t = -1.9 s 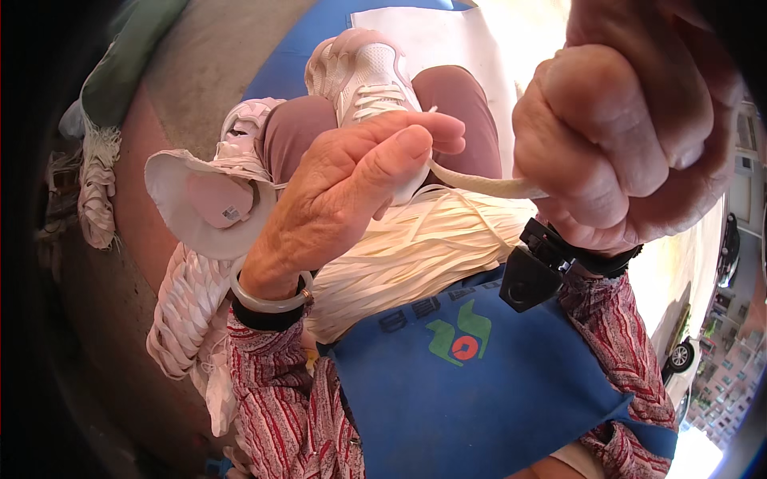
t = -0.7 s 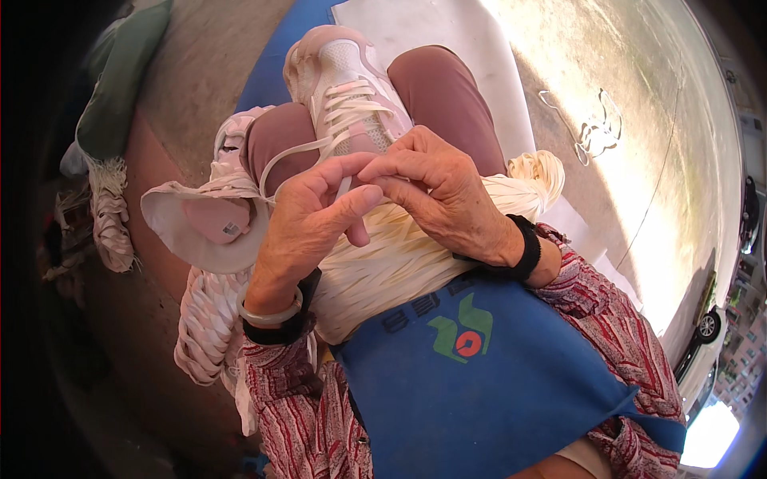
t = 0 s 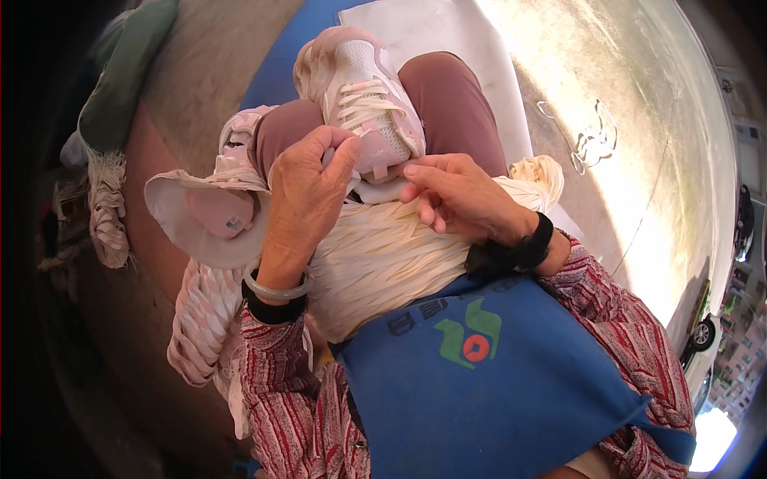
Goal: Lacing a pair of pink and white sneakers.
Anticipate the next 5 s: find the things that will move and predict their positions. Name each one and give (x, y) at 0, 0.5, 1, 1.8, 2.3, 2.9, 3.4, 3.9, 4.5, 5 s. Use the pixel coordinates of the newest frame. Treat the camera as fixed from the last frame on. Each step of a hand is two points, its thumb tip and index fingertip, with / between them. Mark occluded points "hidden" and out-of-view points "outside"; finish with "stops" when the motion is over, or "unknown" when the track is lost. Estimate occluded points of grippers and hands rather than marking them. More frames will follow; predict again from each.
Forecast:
white flat shoelace: (362, 110) (369, 107) (367, 117) (366, 115) (369, 115) (356, 125) (359, 118) stops
left hand: (356, 139)/(352, 146) (350, 133)/(345, 130) (355, 146)/(350, 147) (352, 143)/(350, 135) (357, 139)/(358, 134) (381, 210)/(379, 210) (366, 173)/(384, 177) (362, 159)/(379, 163) (358, 141)/(380, 142) (373, 189)/(387, 195)
right hand: (407, 173)/(401, 193) (386, 143)/(375, 171) (390, 160)/(387, 189) (385, 159)/(392, 202) (385, 160)/(383, 195) (410, 193)/(411, 207) (389, 129)/(390, 123) (391, 132)/(386, 121) (406, 128)/(405, 118) (406, 117)/(412, 120)

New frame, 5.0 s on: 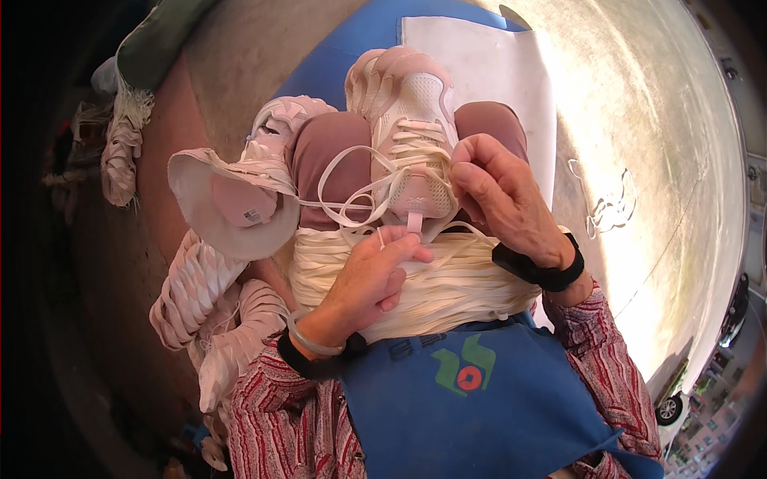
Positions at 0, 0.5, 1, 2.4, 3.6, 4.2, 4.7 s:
left hand: (402, 228)/(413, 236) (228, 216)/(245, 220) (337, 177)/(340, 180) (381, 189)/(372, 188) (403, 164)/(410, 176) (406, 172)/(392, 179) (400, 177)/(382, 186)
right hand: (455, 172)/(458, 175) (671, 202)/(670, 205) (570, 167)/(564, 174) (408, 185)/(422, 184) (429, 181)/(417, 169) (433, 179)/(425, 168) (469, 188)/(467, 173)

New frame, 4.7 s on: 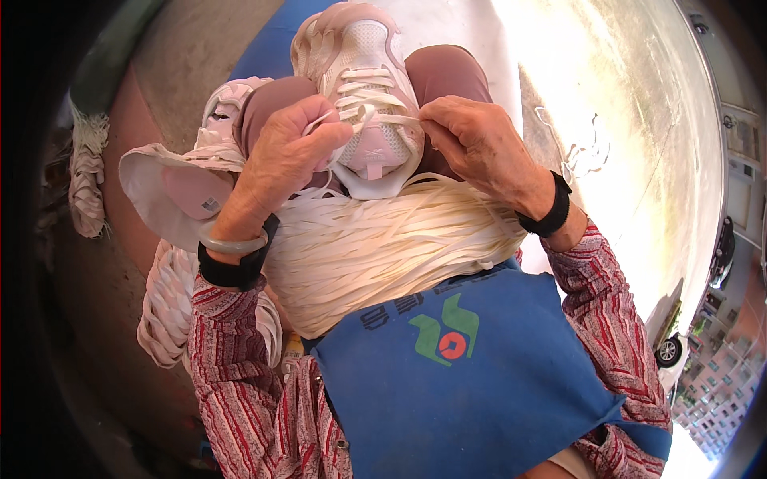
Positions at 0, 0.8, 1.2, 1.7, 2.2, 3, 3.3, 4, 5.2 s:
white flat shoelace: (372, 110) (366, 109) (364, 114) (361, 110) (361, 105) (367, 112) (360, 102) (367, 112) (346, 121)
left hand: (352, 128)/(334, 142) (336, 164)/(321, 144) (280, 157)/(268, 163) (303, 140)/(298, 135) (352, 121)/(339, 116) (338, 113)/(329, 117) (343, 115)/(331, 121) (321, 148)/(303, 155) (283, 166)/(273, 171)
right hand: (428, 130)/(425, 116) (475, 139)/(476, 127) (414, 145)/(421, 130) (390, 117)/(399, 108) (389, 119)/(394, 108) (407, 124)/(408, 110) (385, 122)/(387, 110) (416, 128)/(422, 120) (442, 154)/(444, 145)

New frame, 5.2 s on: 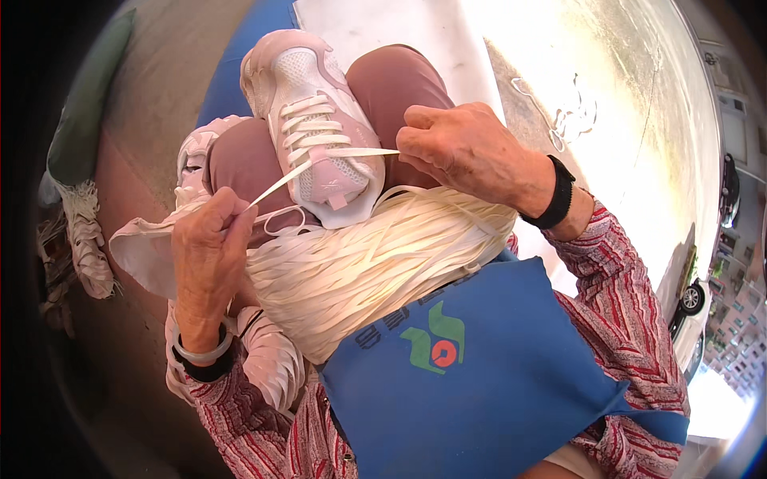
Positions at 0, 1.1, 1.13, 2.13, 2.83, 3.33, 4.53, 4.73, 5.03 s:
white flat shoelace: (316, 144) (332, 131) (332, 131) (333, 129) (332, 130) (329, 127) (318, 143) (320, 136) (310, 143)
pink and white sneaker: (309, 125) (309, 125) (309, 125) (309, 125) (309, 125) (309, 125) (323, 118) (324, 111) (332, 116)
left hand: (264, 200)/(256, 207) (295, 190)/(298, 186) (295, 188)/(299, 184) (288, 164)/(282, 165) (306, 185)/(285, 166) (298, 173)/(298, 155) (404, 241)/(409, 233) (372, 228)/(370, 219) (293, 173)/(299, 161)
right hand: (422, 157)/(423, 147) (441, 157)/(420, 146) (440, 155)/(419, 143) (392, 131)/(387, 116) (383, 146)/(395, 138) (389, 153)/(396, 137) (380, 169)/(385, 157) (370, 171)/(372, 157) (295, 107)/(299, 116)

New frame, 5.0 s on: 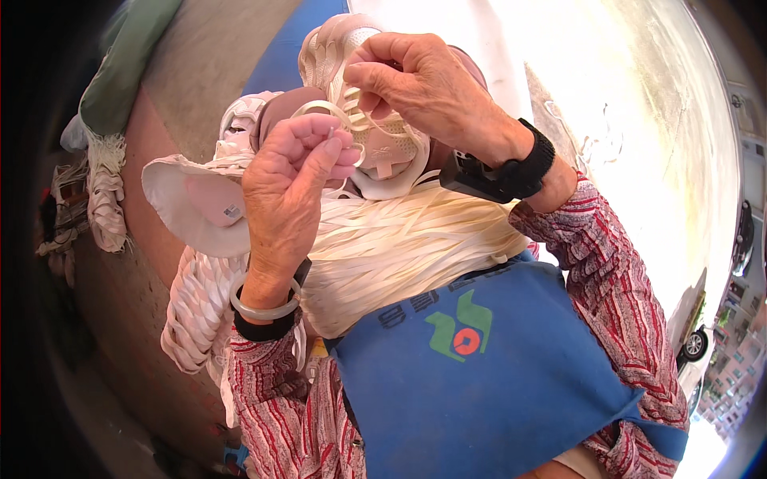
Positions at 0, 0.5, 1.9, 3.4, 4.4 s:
white flat shoelace: (360, 115) (378, 105) (373, 105) (368, 105) (379, 109)
left hand: (340, 138)/(345, 130) (326, 11)/(329, 6) (342, 111)/(338, 109) (323, 122)/(321, 115) (354, 131)/(352, 123)
right hand: (352, 79)/(352, 91) (371, 6)/(365, 31) (426, 81)/(417, 70) (410, 123)/(397, 114) (426, 122)/(423, 108)

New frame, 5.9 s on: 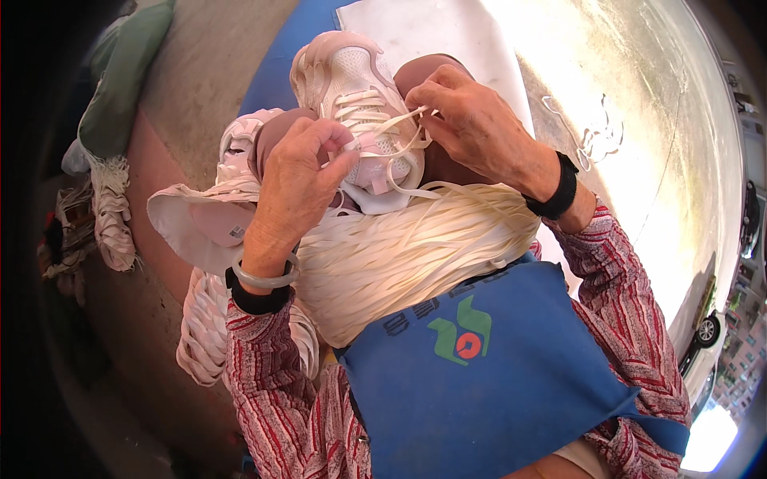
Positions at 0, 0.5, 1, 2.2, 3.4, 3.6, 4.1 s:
white flat shoelace: (374, 129) (364, 139) (364, 132) (362, 133) (359, 137) (349, 138) (353, 138)
left hand: (352, 156)/(343, 141) (285, 121)/(281, 118) (298, 110)/(295, 147) (284, 99)/(287, 125) (295, 147)/(289, 134) (283, 135)/(285, 127) (275, 121)/(285, 112)
right hand: (426, 119)/(414, 107) (415, 137)/(404, 118) (408, 124)/(398, 108) (435, 109)/(426, 109) (449, 258)/(473, 242) (491, 288)/(517, 257) (416, 218)/(438, 236)

